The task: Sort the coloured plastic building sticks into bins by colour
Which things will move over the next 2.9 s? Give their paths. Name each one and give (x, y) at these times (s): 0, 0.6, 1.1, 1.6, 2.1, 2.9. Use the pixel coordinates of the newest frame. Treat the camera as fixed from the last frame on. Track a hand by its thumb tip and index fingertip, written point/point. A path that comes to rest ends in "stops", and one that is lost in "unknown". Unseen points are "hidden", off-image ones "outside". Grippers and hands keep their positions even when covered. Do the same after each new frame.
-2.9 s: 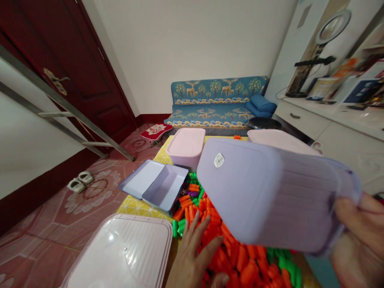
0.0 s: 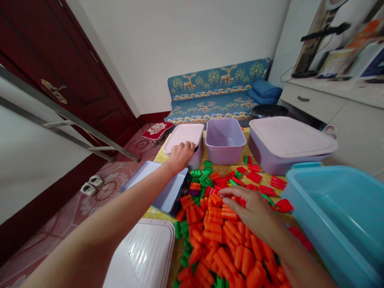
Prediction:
small pink lid: (184, 138) (177, 123) (96, 242) (112, 249) (136, 260) (136, 260)
pile of orange, red and green sticks: (222, 236) (222, 236) (222, 236) (222, 236) (222, 236) (231, 224)
left hand: (186, 150)/(189, 148) (160, 133)/(161, 130) (84, 178)/(94, 183) unknown
right hand: (224, 198)/(218, 195) (223, 189)/(218, 187) (223, 190)/(218, 187) (221, 184)/(216, 181) (257, 211)/(245, 198) outside/(267, 261)

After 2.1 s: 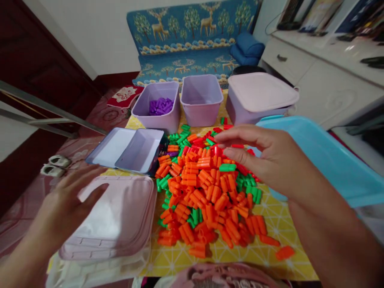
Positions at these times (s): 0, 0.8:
pile of orange, red and green sticks: (207, 192) (205, 171)
right hand: (225, 149)/(216, 140) (231, 214)/(231, 190)

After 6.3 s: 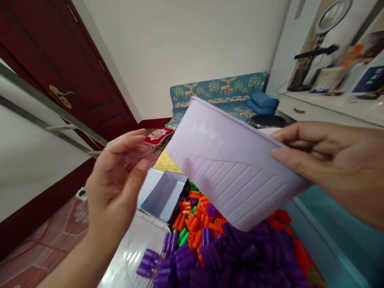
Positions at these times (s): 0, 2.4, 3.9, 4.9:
small lavender plastic bin: (234, 164) (189, 151) (191, 154) (191, 154)
pile of purple sticks: (240, 258) (240, 258) (240, 272) (246, 248)
left hand: (153, 163)/(145, 138) (188, 163)/(195, 164) outside/(164, 267) (228, 266)/(226, 218)
right hand: (275, 148)/(269, 144) (262, 237)/(254, 226) outside (265, 260)/(258, 232)

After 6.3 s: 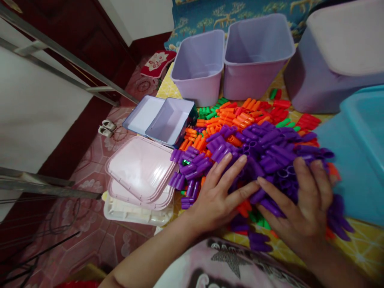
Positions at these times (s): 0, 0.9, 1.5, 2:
pile of purple sticks: (264, 160) (262, 161) (261, 163) (253, 162)
left hand: (239, 196)/(259, 183) (196, 231)/(206, 214) (225, 203)/(244, 190) (242, 148)/(259, 117)

